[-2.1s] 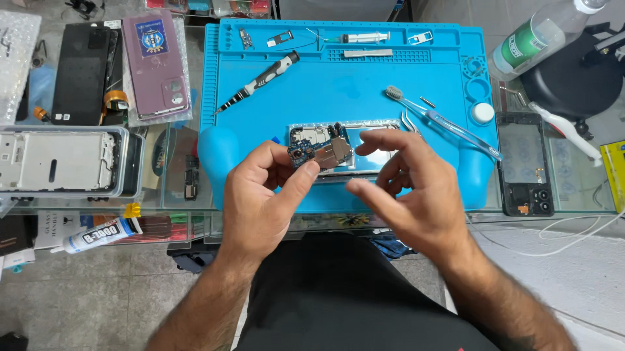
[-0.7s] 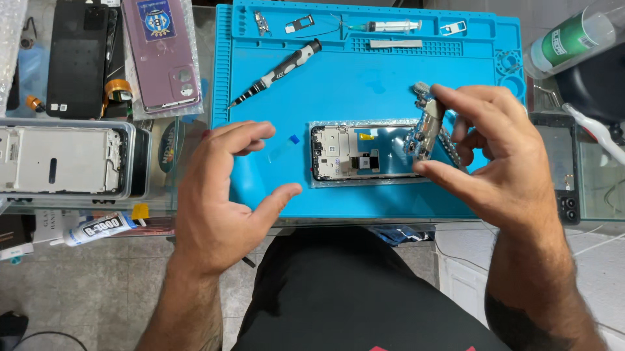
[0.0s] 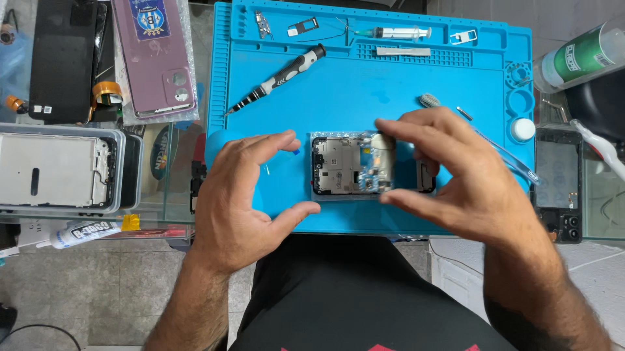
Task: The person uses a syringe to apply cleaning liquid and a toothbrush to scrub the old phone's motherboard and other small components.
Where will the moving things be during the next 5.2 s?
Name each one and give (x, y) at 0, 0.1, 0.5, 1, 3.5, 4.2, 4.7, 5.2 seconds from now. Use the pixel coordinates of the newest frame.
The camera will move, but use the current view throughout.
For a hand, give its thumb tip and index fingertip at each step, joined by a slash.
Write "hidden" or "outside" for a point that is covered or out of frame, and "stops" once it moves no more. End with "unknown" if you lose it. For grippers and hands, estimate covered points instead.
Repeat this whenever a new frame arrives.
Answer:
phone motherboard: (376, 163) (355, 166) (381, 90) (363, 91) (351, 90) stops
silver phone screen frame with black edges: (55, 172) (55, 172) (55, 172) (55, 172) (7, 56) (23, 79) stops
black tool case with clear hinged lid: (73, 195) (73, 195) (73, 195) (73, 195) (73, 195) (73, 195) (59, 168) (72, 164)
left hand: (322, 212)/(290, 143) (321, 212)/(288, 142) (300, 201)/(283, 170) (302, 211)/(298, 193) outside outside (18, 220)/outside (12, 223)/outside
right hand: (388, 206)/(386, 127) (368, 211)/(361, 133) (375, 134)/(399, 73) (346, 130)/(391, 89) unknown

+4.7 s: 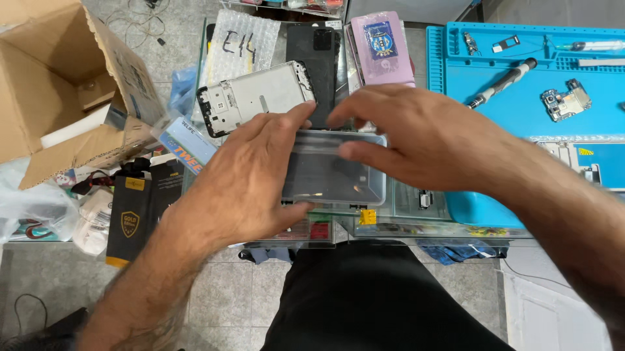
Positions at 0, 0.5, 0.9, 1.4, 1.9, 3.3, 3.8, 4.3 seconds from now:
left hand: (308, 214)/(310, 111) (303, 216)/(307, 102) (308, 212)/(306, 102) (302, 233)/(302, 218) (293, 246)/(307, 243) unknown
right hand: (353, 156)/(343, 129) (307, 148)/(316, 153) (311, 136)/(326, 126) (407, 155)/(374, 141) (446, 228)/(437, 215) outside outside unknown

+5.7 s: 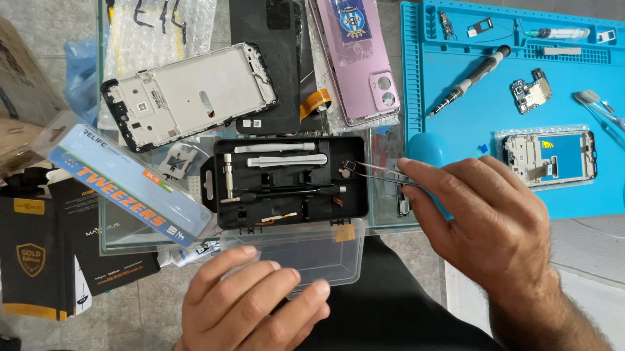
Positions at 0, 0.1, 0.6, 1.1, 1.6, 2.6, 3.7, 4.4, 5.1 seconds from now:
curved metal tweezers: (389, 175) (389, 174) (387, 172) (389, 170) (390, 162) (501, 192) (521, 209) (562, 177) (557, 176)
tiny black camera module: (346, 171) (346, 171) (349, 161) (348, 160) (346, 157) (341, 151) hidden hidden hidden
left hand: (328, 308)/(320, 285) (344, 296)/(321, 243) (388, 256)/(343, 174) (384, 245)/(342, 174) (384, 237)/(344, 173) (342, 157)/(343, 165) (336, 150)/(340, 159) (341, 150)/(335, 159) (337, 167)/(336, 169)
right hand: (406, 192)/(406, 169) (405, 194)/(405, 169) (401, 198)/(402, 166) (400, 198)/(397, 160) (400, 186)/(398, 150) (502, 198)/(501, 183) (505, 211)/(510, 196) (564, 184)/(563, 170) (549, 180)/(554, 170)

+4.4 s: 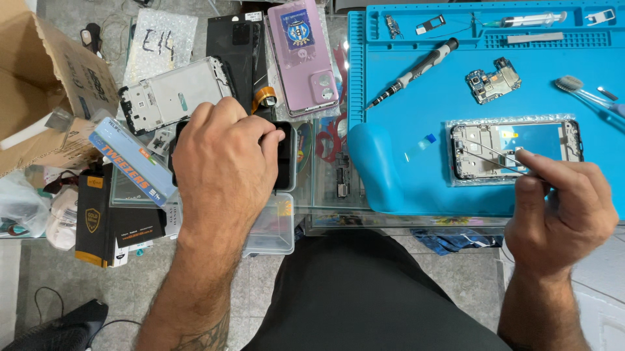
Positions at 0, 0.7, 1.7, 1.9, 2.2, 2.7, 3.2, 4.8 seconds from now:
curved metal tweezers: (503, 162) (498, 161) outside outside (614, 158) outside stops
tiny black camera module: hidden hidden (328, 160) (392, 181) (464, 192) (516, 223) (501, 215) hidden
left hand: (280, 136)/(269, 141) (282, 151)/(279, 153) (330, 163)/(325, 160) (391, 180)/(391, 182) (471, 193)/(458, 195) (523, 240)/(522, 233) (511, 234)/(517, 226) unknown
right hand: (526, 174)/(527, 160) (514, 171)/(516, 160) outside outside (610, 182)/outside (516, 245)/(489, 220) (503, 236)/(487, 213) outside

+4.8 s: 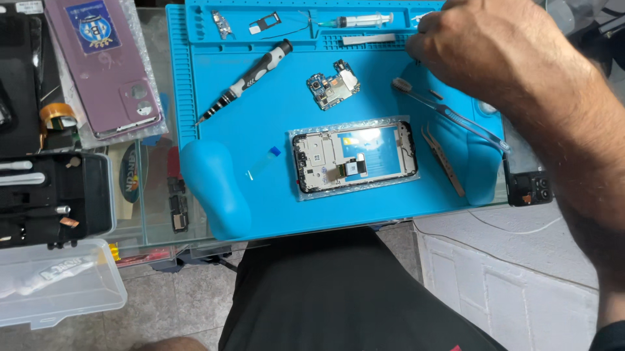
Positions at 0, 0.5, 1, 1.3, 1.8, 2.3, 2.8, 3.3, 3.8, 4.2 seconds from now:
right hand: (450, 33)/(461, 56) (441, 67)/(438, 62) (440, 71)/(441, 79) (444, 70)/(440, 80) (357, 113)/(375, 91) (464, 143)/(464, 147) (468, 144)/(467, 141) (471, 149)/(466, 148) stops

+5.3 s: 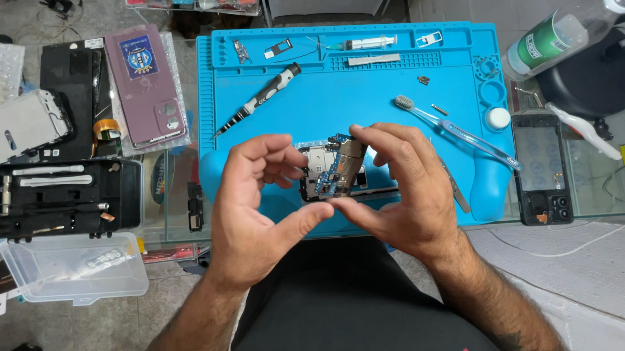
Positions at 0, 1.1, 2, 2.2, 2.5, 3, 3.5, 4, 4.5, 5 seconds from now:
phone motherboard: (341, 167) (428, 197) (408, 202) (406, 202) (398, 209) (389, 209) (394, 212) (379, 216) (322, 220) (317, 227)
left hand: (330, 212)/(287, 147) (295, 202)/(272, 162) (297, 202)/(277, 165) (297, 201)/(278, 166) (297, 199)/(279, 168) (302, 199)/(292, 182) (302, 199)/(294, 186) (306, 220)/(303, 192) (313, 226)/(297, 239) (314, 233)/(292, 257)
right hand: (327, 205)/(359, 137) (480, 212)/(380, 207) (458, 218)/(363, 218) (454, 218)/(360, 216) (443, 226)/(352, 221) (428, 219)/(344, 220) (433, 225)/(349, 224) (419, 226)/(334, 227) (377, 218)/(310, 249) (345, 235)/(337, 252)

